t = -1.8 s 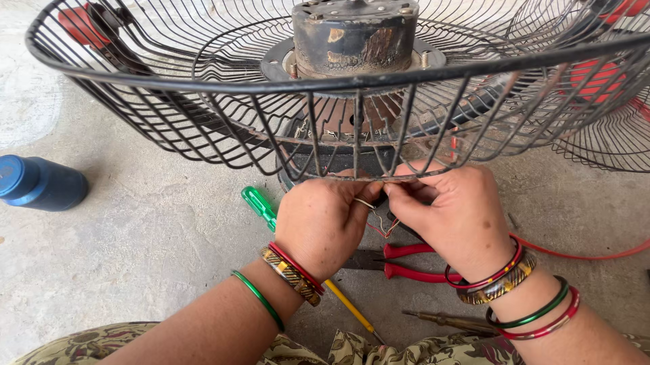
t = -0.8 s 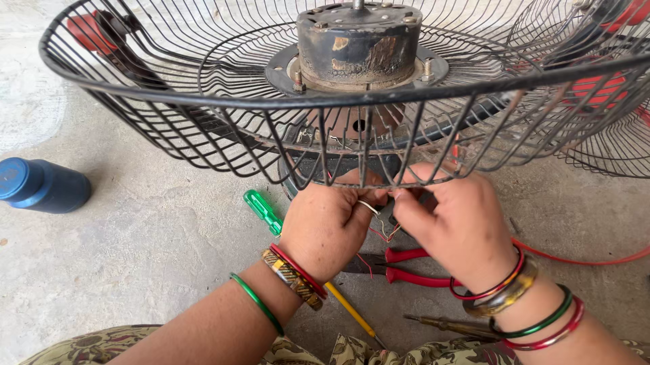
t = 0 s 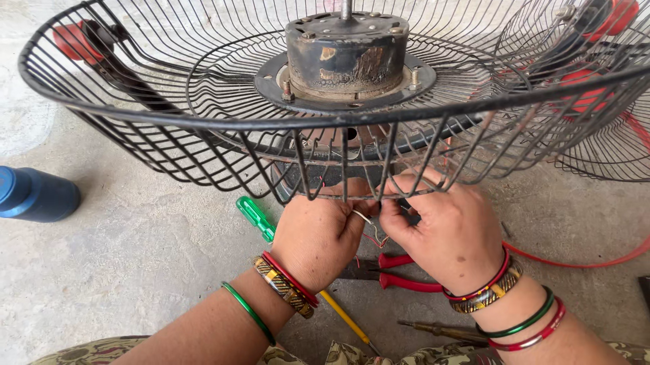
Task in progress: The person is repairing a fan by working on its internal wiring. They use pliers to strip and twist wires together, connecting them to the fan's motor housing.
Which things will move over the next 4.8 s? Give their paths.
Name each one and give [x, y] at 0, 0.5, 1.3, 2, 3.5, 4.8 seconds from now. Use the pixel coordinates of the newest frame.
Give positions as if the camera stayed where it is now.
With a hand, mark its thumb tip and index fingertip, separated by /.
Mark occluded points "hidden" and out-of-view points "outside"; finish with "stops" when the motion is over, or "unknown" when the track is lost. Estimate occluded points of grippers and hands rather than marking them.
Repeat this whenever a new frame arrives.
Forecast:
left hand: [364, 209]/[374, 204] [377, 210]/[382, 202] [363, 196]/[367, 199] [366, 206]/[376, 199] [365, 205]/[368, 210] [372, 210]/[374, 222]
right hand: [387, 201]/[391, 190] [392, 198]/[388, 185] [384, 205]/[378, 194] [393, 199]/[381, 202] [399, 193]/[385, 188] [389, 205]/[393, 191]

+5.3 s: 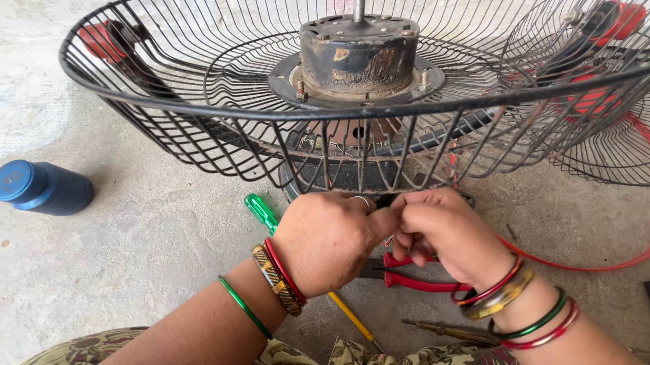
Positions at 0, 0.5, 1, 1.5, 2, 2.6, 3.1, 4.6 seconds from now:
thin red and white wires: [387, 238] [366, 224] [364, 217] [376, 225] [364, 220] [368, 228] [363, 233] [353, 210]
left hand: [371, 239]/[398, 206] [365, 218]/[381, 205] [374, 213]/[378, 205] [383, 215]/[390, 210] [365, 215]/[379, 203] [361, 220]/[362, 211] [355, 230]/[373, 214] [346, 207]/[363, 201]
right hand: [403, 216]/[387, 223] [393, 207]/[387, 203] [396, 210]/[386, 204] [397, 207]/[393, 198] [398, 210]/[394, 199] [392, 211]/[385, 201] [415, 176]/[411, 176] [414, 174]/[408, 175]

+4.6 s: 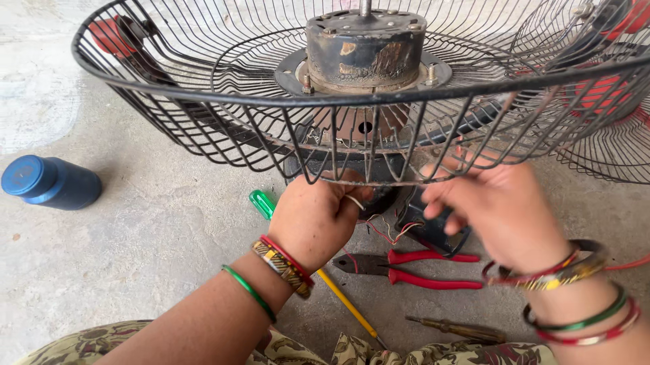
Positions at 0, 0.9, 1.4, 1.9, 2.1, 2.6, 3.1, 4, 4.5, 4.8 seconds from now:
thin red and white wires: [357, 205] [378, 196] [381, 194] [381, 194] [383, 195] [383, 193] [382, 196] [380, 199] [384, 203] [382, 206]
left hand: [351, 202]/[368, 196] [374, 193]/[370, 202] [372, 196]/[372, 202] [367, 202]/[379, 194] [379, 197]/[390, 190] [367, 192]/[375, 194] [377, 193]/[378, 199] [377, 196]/[376, 201] [373, 200]/[380, 201] [377, 198]/[379, 209]
right hand: [420, 168]/[414, 170] [389, 204]/[386, 194] [395, 197]/[397, 183] [394, 196]/[400, 175] [396, 197]/[403, 186] [393, 198]/[392, 181] [391, 201]/[392, 189] [390, 207]/[389, 192] [392, 206]/[394, 197] [391, 210]/[391, 198]

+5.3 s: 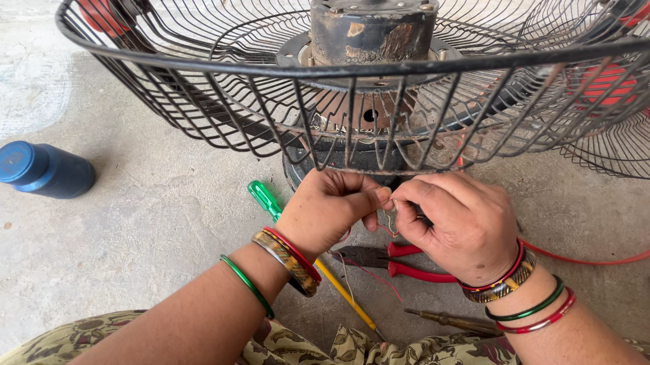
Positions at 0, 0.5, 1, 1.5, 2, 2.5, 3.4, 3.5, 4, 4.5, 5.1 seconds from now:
thin red and white wires: [391, 206] [362, 231] [358, 227] [391, 219] [390, 220] [380, 197] [395, 229] [399, 211] [378, 183] [386, 205] [391, 226]
left hand: [384, 192]/[386, 206] [384, 203]/[388, 240] [380, 204]/[387, 214] [370, 230]/[365, 222] [370, 225]/[396, 199] [366, 209]/[379, 209] [375, 237]/[373, 225] [372, 241]/[379, 222] [364, 185]/[377, 190] [377, 206]/[387, 210] [393, 199]/[410, 185]
right hand: [400, 201]/[402, 196] [400, 205]/[405, 198] [401, 201]/[405, 193] [398, 213]/[391, 217] [409, 207]/[409, 217] [407, 203]/[402, 185] [401, 208]/[394, 213] [409, 206]/[403, 214] [409, 186]/[410, 175] [402, 205]/[398, 196] [426, 189]/[417, 196]

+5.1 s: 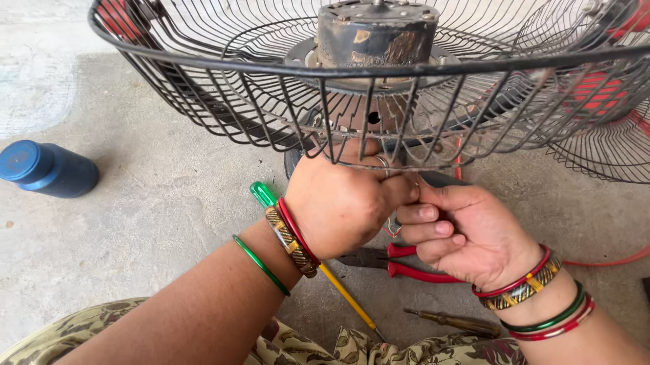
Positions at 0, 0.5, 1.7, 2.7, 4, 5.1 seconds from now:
thin red and white wires: [394, 225] [402, 172] [408, 186] [400, 176] [399, 184] [376, 194]
left hand: [396, 198]/[413, 185] [388, 164]/[397, 157] [391, 190]/[399, 197] [383, 178]/[390, 174] [395, 178]/[402, 183] [375, 170]/[385, 162]
right hand: [428, 189]/[419, 196] [423, 170]/[420, 159] [423, 189]/[430, 177] [418, 181]/[422, 167] [428, 180]/[413, 188] [389, 201]/[372, 207]

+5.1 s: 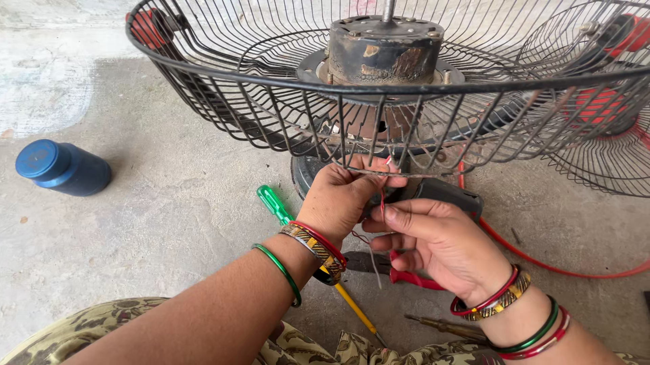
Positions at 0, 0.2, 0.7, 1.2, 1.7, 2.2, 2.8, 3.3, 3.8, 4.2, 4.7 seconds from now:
thin red and white wires: [382, 201] [382, 201] [380, 195] [382, 206] [378, 201] [375, 198] [366, 191] [373, 194] [374, 196] [385, 207] [379, 199]
left hand: [381, 178]/[391, 171] [381, 177]/[392, 170] [370, 184]/[384, 169] [389, 203]/[384, 205] [384, 197]/[377, 196] [374, 200]/[366, 196] [364, 192]/[359, 192] [377, 192]/[374, 188] [378, 195]/[373, 189] [395, 210]/[388, 204] [378, 197]/[371, 198]
right hand: [394, 208]/[378, 213] [398, 212]/[378, 216] [414, 207]/[407, 205] [403, 210]/[395, 209] [401, 216]/[392, 205] [398, 211]/[401, 206] [435, 182]/[434, 177] [390, 212]/[392, 199] [392, 212]/[390, 199] [404, 200]/[402, 198] [400, 207]/[402, 193]

